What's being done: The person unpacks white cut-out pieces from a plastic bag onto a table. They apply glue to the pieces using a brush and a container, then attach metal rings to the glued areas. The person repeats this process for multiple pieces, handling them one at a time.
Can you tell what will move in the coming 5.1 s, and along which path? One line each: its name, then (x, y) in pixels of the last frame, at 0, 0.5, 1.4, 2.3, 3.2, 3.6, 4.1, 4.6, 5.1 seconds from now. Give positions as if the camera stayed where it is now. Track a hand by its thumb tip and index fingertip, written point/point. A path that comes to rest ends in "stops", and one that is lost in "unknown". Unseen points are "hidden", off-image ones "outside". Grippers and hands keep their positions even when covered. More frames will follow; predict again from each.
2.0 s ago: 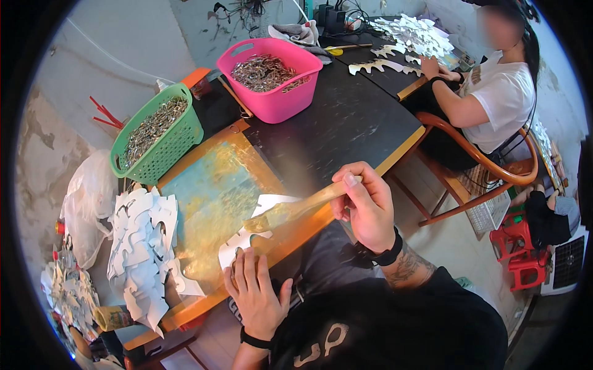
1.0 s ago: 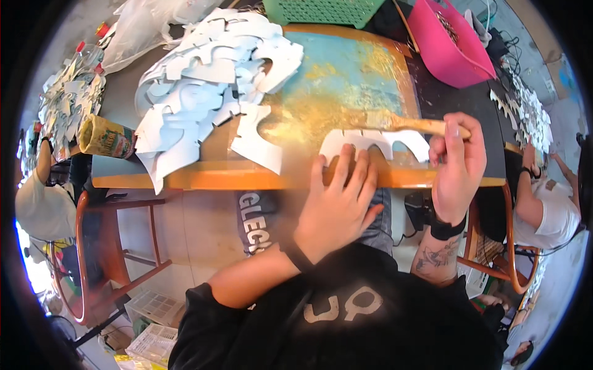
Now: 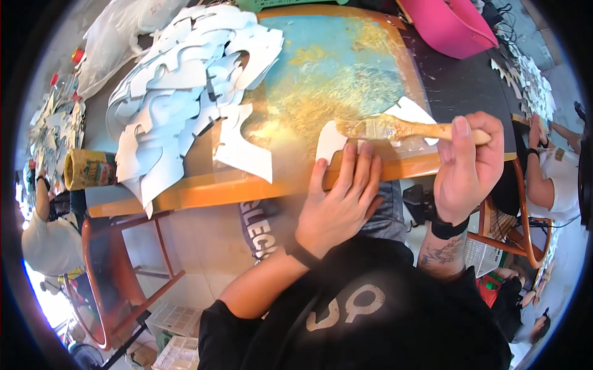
wooden glue brush: (412, 129) (440, 134) (409, 130) (408, 121) (409, 117) (415, 122) (409, 119) (400, 119) (416, 122)
white scalloped cut-out piece: (378, 125) (356, 127) (371, 126) (375, 123) (366, 122) (367, 122) (362, 122) (362, 120) (368, 120)
left hand: (372, 198)/(373, 158) (362, 195)/(363, 156) (373, 201)/(375, 156) (381, 202)/(376, 156) (384, 205)/(373, 155) (384, 204)/(373, 157) (380, 203)/(369, 155) stops
right hand: (461, 122)/(472, 121) (471, 140)/(481, 139) (447, 121)/(451, 122) (443, 109)/(453, 110) (428, 97)/(441, 99) (437, 101)/(450, 106) (427, 100)/(438, 102) (415, 99)/(431, 105) (446, 99)/(456, 106)

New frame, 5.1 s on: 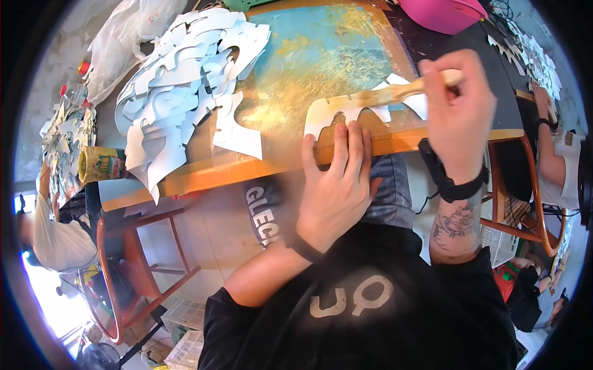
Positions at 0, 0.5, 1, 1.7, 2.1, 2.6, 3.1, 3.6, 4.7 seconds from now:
wooden glue brush: (397, 92) (410, 77) (409, 82) (444, 73) (437, 83) (468, 93) (490, 101) (506, 109) (359, 191)
glue-crusted container: (103, 164) (103, 164) (103, 164) (103, 164) (103, 164) (103, 164) (103, 164) (105, 163) (262, 170)
left hand: (373, 180)/(361, 132) (375, 181)/(363, 133) (372, 181)/(361, 133) (372, 182)/(359, 134) (371, 181)/(359, 135) (373, 179)/(361, 135) (370, 181)/(357, 132) (114, 170)/(97, 178) (246, 163)/(202, 121)
right hand: (424, 65)/(437, 70) (436, 53)/(448, 61) (427, 63)/(442, 71) (460, 56)/(471, 63) (460, 65)/(469, 71) (502, 82)/(505, 89) (553, 141)/(551, 125) (541, 134)/(532, 130) (348, 202)/(366, 164)

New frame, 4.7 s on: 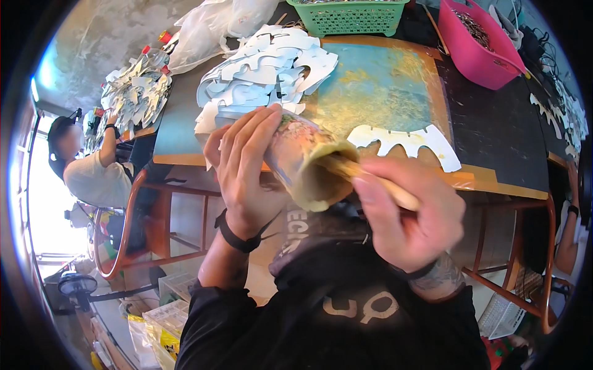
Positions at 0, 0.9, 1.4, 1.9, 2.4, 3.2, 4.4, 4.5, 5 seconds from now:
wooden glue brush: (363, 178) (505, 133) (471, 141) (444, 133) (455, 135) (459, 140) (487, 139) (505, 139) (513, 140)
glue-crusted container: (306, 159) (149, 135) (162, 132) (166, 130) stops
left hand: (296, 153)/(276, 112) (169, 135)/(150, 125) (172, 135)/(163, 130) (432, 226)/(434, 176) (440, 216)/(440, 171) (439, 216)/(444, 171) (427, 198)/(425, 168) stops
right hand: (355, 184)/(371, 160) (552, 174)/(541, 156) (511, 144)/(504, 140) (472, 121)/(470, 127) (481, 127)/(481, 131) (481, 132)/(483, 134) (510, 137)/(513, 142) (531, 140)/(527, 143) (539, 145)/(538, 147)

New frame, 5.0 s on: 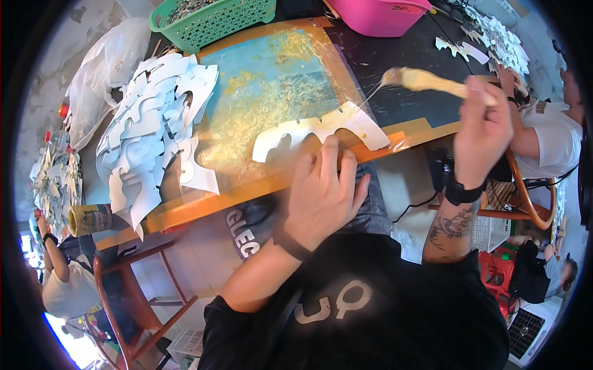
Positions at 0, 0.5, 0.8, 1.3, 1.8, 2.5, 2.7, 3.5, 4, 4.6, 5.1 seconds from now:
wooden glue brush: (437, 84) (408, 95) (406, 96) (441, 101) (457, 112) (420, 114) (388, 132) (304, 130) (297, 126) (305, 132) (351, 110)
white scalloped cut-out piece: (317, 126) (315, 126) (316, 125) (316, 126) (316, 126) (316, 126) (304, 139) (324, 142) (323, 141) (317, 138) (315, 135)
left hand: (361, 178)/(349, 152) (361, 177)/(349, 153) (361, 177)/(349, 153) (359, 178)/(347, 155) (299, 142)/(302, 127) (257, 147)/(242, 128) (244, 169)/(236, 158) (336, 220)/(316, 174) (335, 220)/(315, 176) (328, 216)/(311, 175) (325, 213)/(309, 175)
right hand: (471, 80)/(470, 81) (431, 86)/(434, 88) (433, 83)/(433, 86) (481, 108)/(476, 101) (492, 157)/(489, 134) (469, 147)/(465, 122) (433, 140)/(430, 117) (323, 113)/(324, 106) (318, 99)/(316, 94) (327, 111)/(328, 105) (366, 94)/(365, 86)

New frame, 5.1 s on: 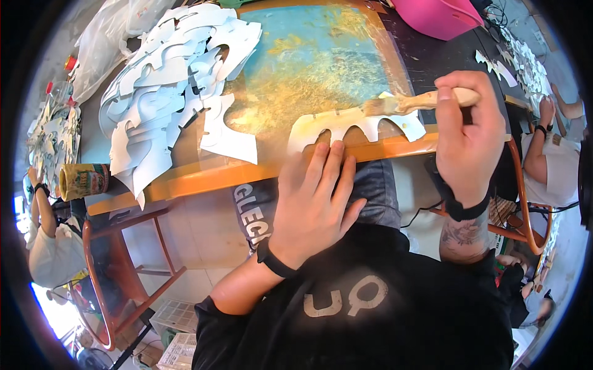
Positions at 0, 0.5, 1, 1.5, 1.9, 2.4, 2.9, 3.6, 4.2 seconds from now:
wooden glue brush: (419, 102) (405, 108) (491, 42) (26, 189) hidden hidden hidden hidden hidden
oval metal ring: hidden hidden hidden hidden hidden hidden hidden outside (388, 32)
left hand: (356, 201)/(349, 158) (353, 198)/(349, 158) (352, 192)/(336, 146) (287, 241)/(278, 239) (257, 252)/(246, 258) (255, 233)/(250, 223) (299, 220)/(298, 197) (299, 240)/(297, 220) (312, 239)/(317, 221)
right hand: (437, 90)/(438, 83) (423, 104)/(422, 96) (536, 74)/(526, 53) unknown

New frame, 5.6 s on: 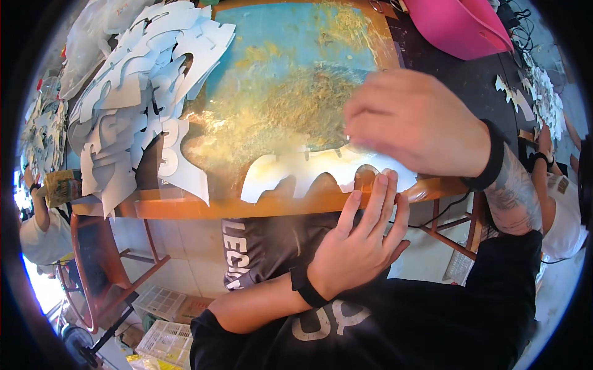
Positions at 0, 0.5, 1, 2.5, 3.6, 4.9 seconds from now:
oval metal ring: hidden (365, 138) (388, 139) (367, 149) stops
left hand: (400, 241)/(398, 201) (390, 243)/(398, 209) (387, 245)/(390, 225) (386, 239)/(388, 221) (374, 252)/(381, 225) (238, 248)/(222, 242)
right hand: (366, 141)/(368, 131) (378, 130)/(379, 120) (399, 131)/(403, 118) (406, 182)/(382, 162) (421, 214)/(406, 195) (432, 197)/(423, 183)

